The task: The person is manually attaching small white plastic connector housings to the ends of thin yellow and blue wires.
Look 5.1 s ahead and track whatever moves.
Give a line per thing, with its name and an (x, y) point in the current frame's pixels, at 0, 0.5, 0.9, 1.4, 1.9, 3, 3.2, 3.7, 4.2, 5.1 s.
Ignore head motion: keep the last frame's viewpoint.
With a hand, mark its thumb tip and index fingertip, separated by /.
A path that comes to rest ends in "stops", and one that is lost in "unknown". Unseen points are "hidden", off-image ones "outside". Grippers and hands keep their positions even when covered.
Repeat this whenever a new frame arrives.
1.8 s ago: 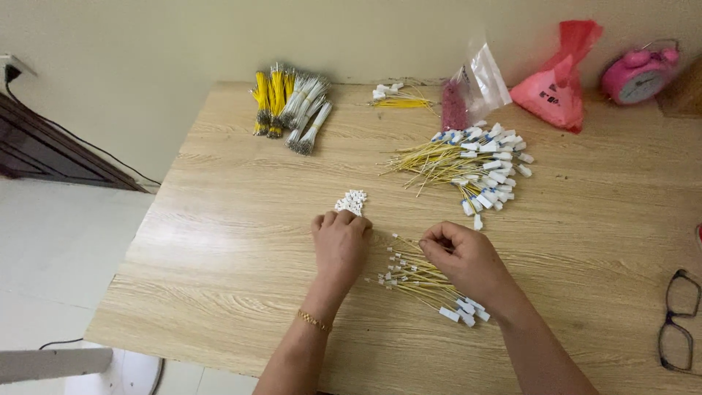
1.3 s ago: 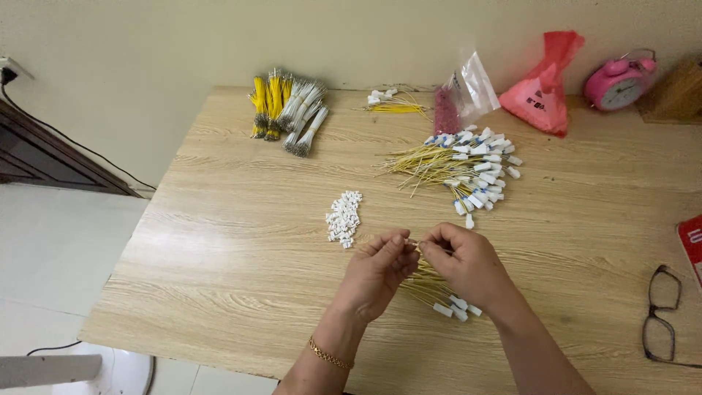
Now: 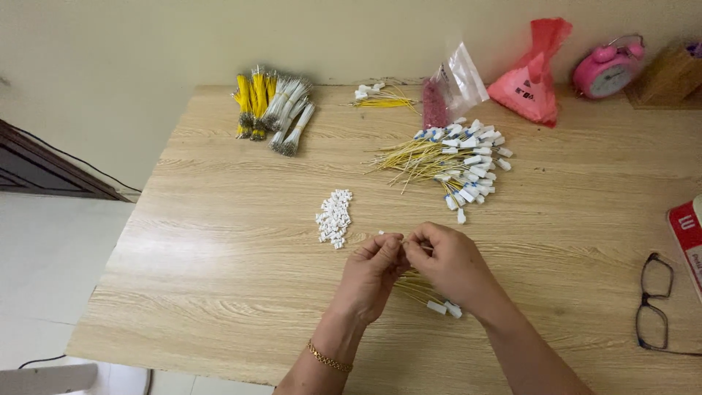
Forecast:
yellow wire with white and blue end: hidden hidden (458, 169) (481, 177) (441, 232) (415, 243) (414, 243) (413, 247) stops
left hand: (392, 240)/(400, 241) (383, 239)/(381, 233) (392, 238)/(388, 227) (422, 228)/(414, 201) (434, 240)/(437, 229) (405, 250)/(413, 247) (405, 250)/(412, 248) (400, 252)/(403, 253) (350, 230)/(346, 223) (353, 231)/(348, 229)
right hand: (407, 245)/(410, 247) (480, 176)/(482, 165) (474, 177)/(477, 167) (513, 176)/(518, 173) (459, 244)/(471, 249) (421, 245)/(418, 244) (420, 248)/(418, 245) (421, 251)/(420, 254) stops

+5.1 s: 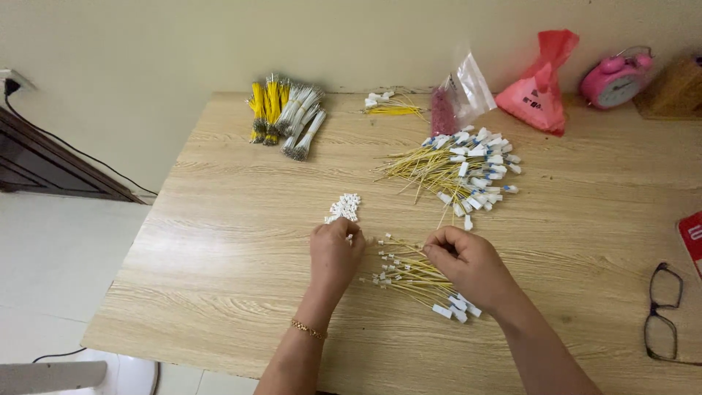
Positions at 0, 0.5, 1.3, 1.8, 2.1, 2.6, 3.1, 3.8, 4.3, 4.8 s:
yellow wire with white and blue end: hidden hidden hidden hidden hidden (490, 188) (464, 235) (419, 248) (419, 245) (418, 265)
small white connector housing: (349, 237) (410, 253) (410, 255) hidden hidden hidden hidden hidden hidden hidden
left hand: (361, 233)/(356, 231) (403, 255)/(410, 247) (404, 258)/(409, 252) (404, 254)/(408, 250) (400, 252)/(402, 241) (407, 253)/(408, 240) (455, 235)/(451, 208) (415, 252)/(417, 250) (403, 253)/(414, 247) (387, 262)/(388, 260)
right hand: (427, 249)/(427, 253) (422, 256)/(427, 258) (421, 258)/(426, 260) (420, 244)/(423, 252) (481, 173)/(481, 167) (513, 197)/(508, 184) (475, 248)/(473, 232) (425, 253)/(424, 246) (426, 248)/(422, 250) (418, 267)/(419, 264)

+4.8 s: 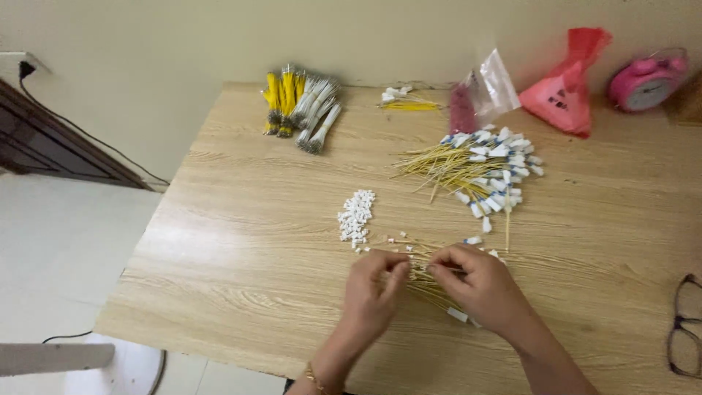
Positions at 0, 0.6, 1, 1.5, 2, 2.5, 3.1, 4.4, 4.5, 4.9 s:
left hand: (402, 262)/(402, 260) (371, 255)/(369, 252) (415, 257)/(417, 253) (416, 255)/(420, 245) (413, 259)/(420, 251) (414, 260)/(421, 252) (414, 260)/(420, 252) (412, 258)/(418, 252) (413, 260)/(419, 253) (419, 262)/(423, 256)

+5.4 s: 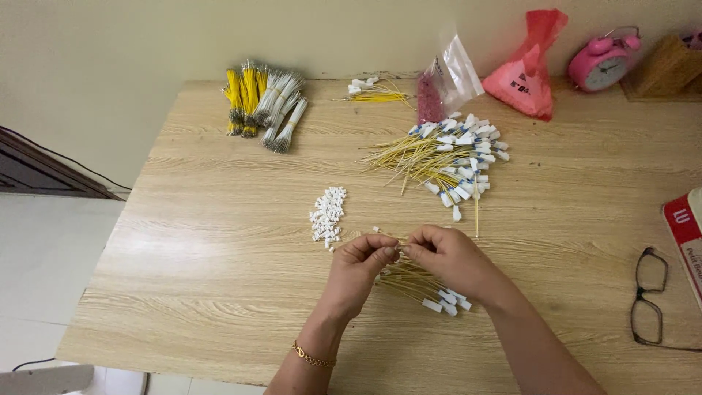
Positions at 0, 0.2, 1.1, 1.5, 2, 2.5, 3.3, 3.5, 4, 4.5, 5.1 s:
yellow wire with white and blue end: (403, 249) (405, 247) (397, 229) (396, 230) (395, 233) hidden hidden hidden hidden hidden hidden
yellow wire with white and blue end: (476, 205) (476, 205) (476, 205) (476, 205) (476, 205) (482, 206) (416, 218) (427, 236) (418, 236) (411, 246) (422, 246)
small white connector housing: (396, 248) (399, 248) (389, 230) (388, 230) (388, 233) hidden hidden hidden hidden hidden hidden
left hand: (391, 249)/(394, 244) (393, 248)/(398, 244) (380, 231)/(386, 225) (382, 231)/(386, 225) (382, 234)/(386, 229) (392, 247)/(392, 236) (409, 227)/(417, 226) (415, 246)/(422, 252) (395, 254)/(399, 257) (399, 257)/(401, 255) (362, 252)/(361, 238)
right hand: (405, 249)/(406, 251) (405, 249)/(408, 254) (400, 236)/(403, 224) (400, 235)/(406, 225) (394, 235)/(403, 230) (467, 212)/(482, 226) (430, 240)/(442, 223) (436, 232)/(434, 218) (427, 241)/(429, 222) (413, 252)/(413, 256) (427, 256)/(426, 255)

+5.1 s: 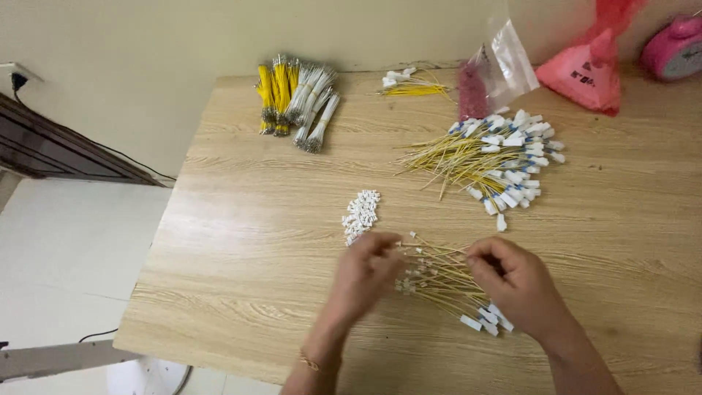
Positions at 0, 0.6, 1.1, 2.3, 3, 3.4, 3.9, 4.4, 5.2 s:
yellow wire with white and blue end: (467, 258) (447, 260) (453, 255) (455, 258) (456, 261) (454, 260) (448, 259) hidden hidden
small white connector housing: hidden hidden (433, 247) (438, 254) (437, 257) (442, 260) (432, 257) hidden hidden
left hand: (401, 257)/(399, 242) (370, 259)/(364, 256) (423, 248)/(432, 238) (429, 257)/(433, 249) (431, 260)/(434, 252) (437, 265)/(440, 257) (426, 260)/(429, 253) (435, 261)/(437, 256) (465, 240)/(449, 199)
right hand: (472, 265)/(469, 263) (451, 265)/(452, 265) (461, 255)/(460, 261) (453, 262)/(457, 265) (453, 264)/(458, 266) (452, 262)/(455, 267) (445, 264)/(448, 266) (472, 234)/(478, 243) (506, 233)/(517, 222)

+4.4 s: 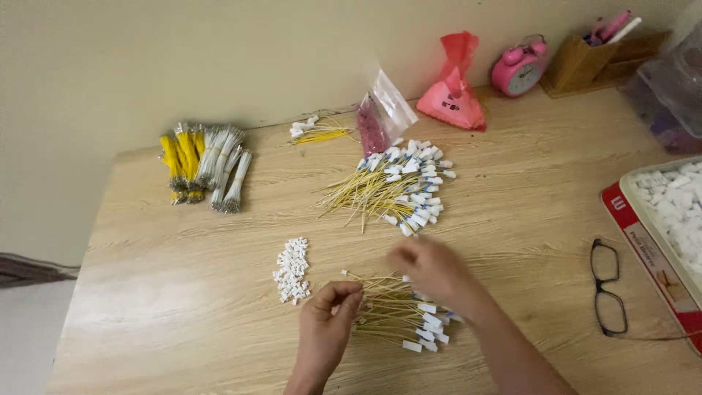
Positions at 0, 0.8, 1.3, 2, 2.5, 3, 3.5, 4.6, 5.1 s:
yellow wire with white and blue end: hidden (376, 240) (388, 263) (363, 280) (364, 290) (377, 290) (374, 290) stops
left hand: (359, 295)/(361, 290) (367, 274)/(344, 240) (341, 287)/(341, 286) (351, 290)/(354, 287) (348, 298)/(350, 298) (305, 310)/(296, 306) (312, 298)/(303, 298) (352, 300)/(359, 294) (349, 299)/(356, 289)
right hand: (386, 262)/(395, 267) (401, 259)/(406, 248) (422, 261)/(424, 237) (367, 285)/(369, 284) (371, 294)/(369, 293) (378, 293)/(379, 294) (374, 294)/(374, 297) stops

